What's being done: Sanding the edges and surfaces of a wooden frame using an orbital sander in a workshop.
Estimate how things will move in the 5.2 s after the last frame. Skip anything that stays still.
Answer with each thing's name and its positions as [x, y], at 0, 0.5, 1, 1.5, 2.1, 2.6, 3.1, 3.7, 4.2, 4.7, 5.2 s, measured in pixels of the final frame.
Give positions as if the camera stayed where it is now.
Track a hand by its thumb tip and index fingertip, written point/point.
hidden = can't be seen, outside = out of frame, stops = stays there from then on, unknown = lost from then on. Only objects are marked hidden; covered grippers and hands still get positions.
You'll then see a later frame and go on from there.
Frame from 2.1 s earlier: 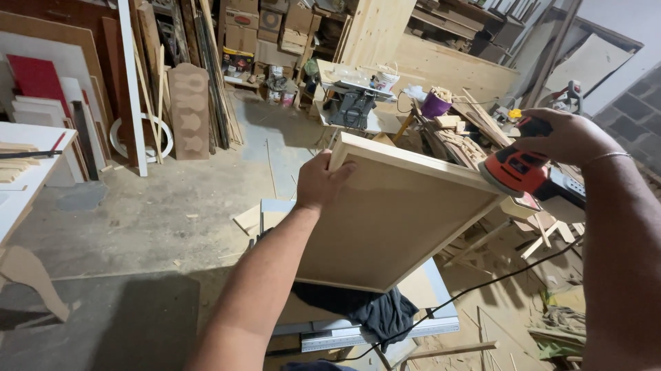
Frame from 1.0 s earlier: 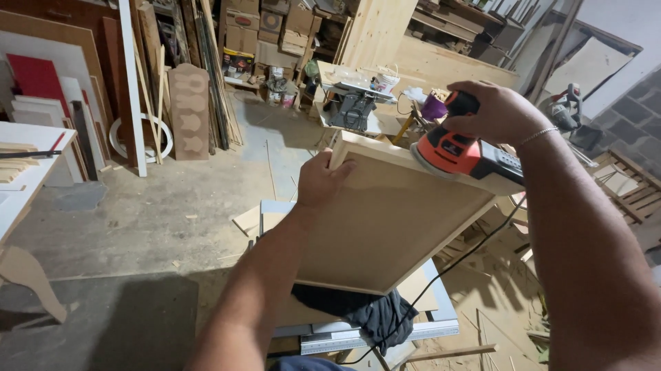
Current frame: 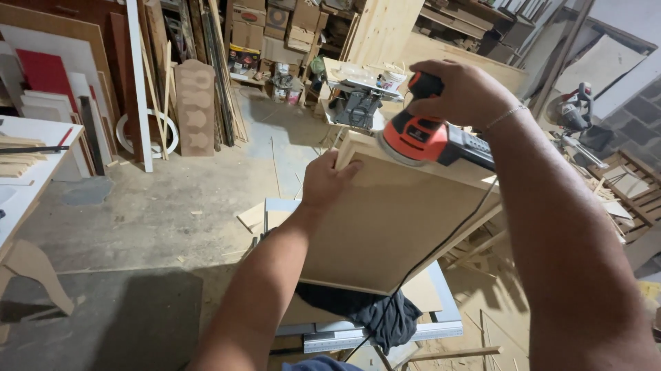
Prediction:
orange and black orbital sander: [426, 133] [484, 152] [543, 177] [524, 172] [467, 149] [414, 130] [455, 143] [540, 173] [509, 164] [452, 142] [496, 157]
right hand: [414, 109]/[414, 69] [477, 130]/[480, 93] [538, 152]/[541, 127] [516, 146]/[522, 118] [451, 132]/[459, 90] [400, 106]/[401, 66] [441, 119]/[447, 82] [535, 150]/[537, 130] [500, 140]/[505, 107] [441, 123]/[443, 83] [485, 134]/[491, 101]

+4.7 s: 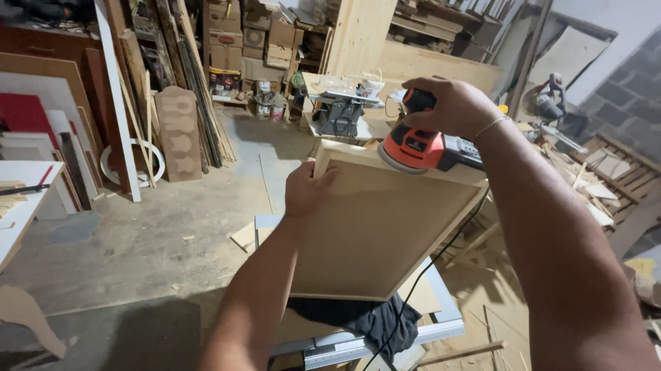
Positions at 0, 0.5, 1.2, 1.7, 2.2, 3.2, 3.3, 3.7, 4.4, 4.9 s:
wooden frame with panel: [372, 224] [371, 223] [369, 223] [369, 225] [372, 230] [369, 238] stops
orange and black orbital sander: [421, 142] [465, 152] [494, 160] [491, 160] [473, 157] [454, 151] [465, 158] [499, 165] stops
right hand: [407, 125]/[406, 87] [451, 131]/[453, 99] [485, 138]/[485, 110] [491, 141]/[485, 110] [466, 143]/[474, 107] [441, 138]/[444, 97] [453, 143]/[456, 104] [491, 152]/[495, 114] stops

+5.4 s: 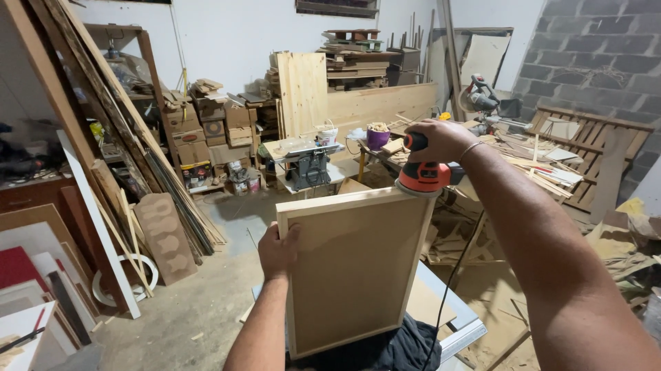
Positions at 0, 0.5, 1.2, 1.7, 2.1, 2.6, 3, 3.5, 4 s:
orange and black orbital sander: [424, 171] [407, 172] [382, 177] [361, 181] [389, 176] [420, 171] [422, 171] [387, 171] [383, 172]
left hand: [299, 224]/[291, 233] [297, 225]/[290, 229] [298, 223]/[290, 233] [297, 225]/[290, 233] [296, 225]/[289, 232] [299, 220]/[277, 210] [305, 204]/[298, 199] [316, 201]/[312, 200] [316, 200]/[313, 195]
right hand: [409, 161]/[406, 132] [393, 164]/[387, 133] [365, 168]/[359, 138] [344, 171]/[338, 140] [371, 169]/[365, 140] [406, 161]/[400, 133] [408, 159]/[401, 132] [371, 161]/[364, 134] [367, 162]/[361, 136]

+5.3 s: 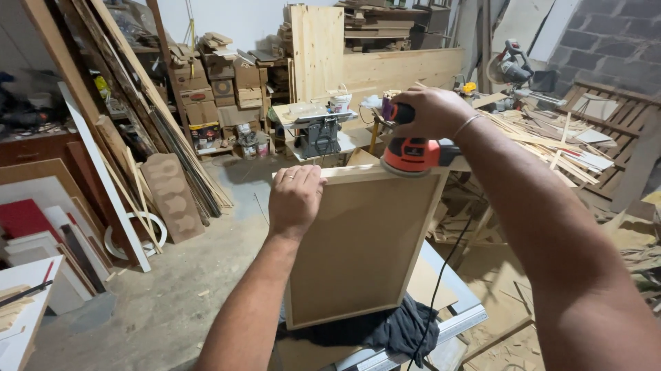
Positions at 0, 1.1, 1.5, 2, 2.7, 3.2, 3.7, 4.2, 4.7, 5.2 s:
wooden frame with panel: [354, 243] [356, 240] [358, 239] [368, 239] [358, 236] [367, 231] [375, 231] [380, 232] [383, 234] [381, 227]
orange and black orbital sander: [412, 149] [432, 144] [457, 145] [515, 166] [464, 263] [455, 263] [447, 264] stops
left hand: [327, 180]/[318, 169] [327, 180]/[316, 169] [328, 179]/[317, 168] [325, 179]/[324, 171] [430, 173]/[428, 168] [315, 176]/[303, 158] [334, 177]/[315, 158] [413, 175]/[403, 158] [407, 171]/[401, 156] [322, 169]/[310, 161]
right hand: [396, 136]/[392, 105] [415, 136]/[408, 102] [439, 135]/[433, 104] [487, 145]/[495, 130] [444, 260]/[445, 238] [433, 261]/[432, 241] [424, 262]/[423, 243] [423, 265]/[423, 245] [424, 266]/[422, 249] [425, 268]/[425, 250]

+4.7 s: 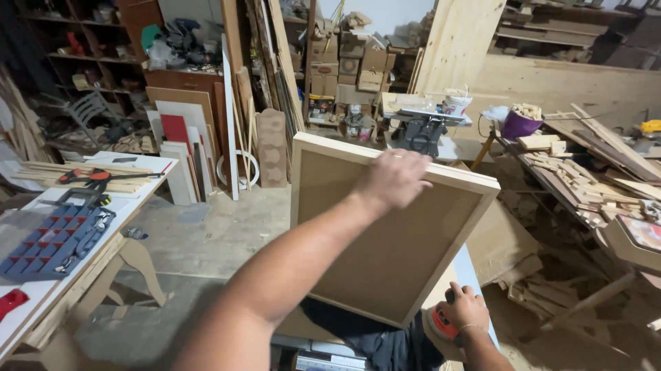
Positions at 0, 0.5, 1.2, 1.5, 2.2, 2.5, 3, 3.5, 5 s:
wooden frame with panel: [376, 237] [377, 229] [376, 228] [364, 234] [377, 220] [329, 236] [338, 265] stops
left hand: [431, 181]/[430, 162] [334, 146]/[328, 135] [311, 142]/[310, 128] [287, 176]/[291, 181] [362, 167]/[343, 158] [390, 229]/[365, 205] [398, 278]/[390, 244] [406, 289]/[402, 260] [250, 214]/[256, 215]
right hand: [442, 303]/[451, 285] [444, 306]/[455, 288] [447, 277]/[458, 265] [448, 251]/[439, 240] [466, 274]/[444, 271] [416, 322]/[407, 311] [400, 347]/[388, 339] [448, 335]/[453, 318] [459, 335]/[484, 334]

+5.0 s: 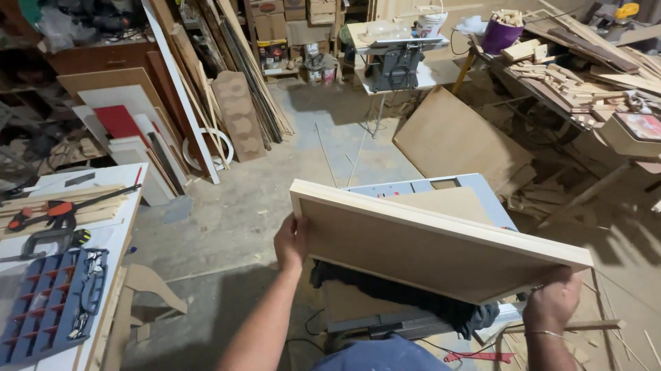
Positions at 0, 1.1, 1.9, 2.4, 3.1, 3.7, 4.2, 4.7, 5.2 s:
wooden frame with panel: [418, 250] [412, 249] [441, 250] [457, 250] [429, 249] [491, 229] [428, 120] [423, 217] [422, 235]
left hand: [301, 218]/[303, 215] [383, 221]/[368, 190] [514, 254]/[529, 239] [522, 255]/[535, 238] [462, 246]/[462, 219] [483, 214]/[440, 200] [339, 164]/[344, 169] [343, 233]/[348, 241] [356, 257]/[359, 269]
right hand: [561, 284]/[582, 276] [543, 280]/[530, 265] [581, 269]/[599, 255] [579, 270]/[596, 251] [524, 283]/[520, 268] [456, 302]/[454, 287] [565, 185]/[580, 172] [447, 203]/[465, 182] [427, 223]/[441, 203]

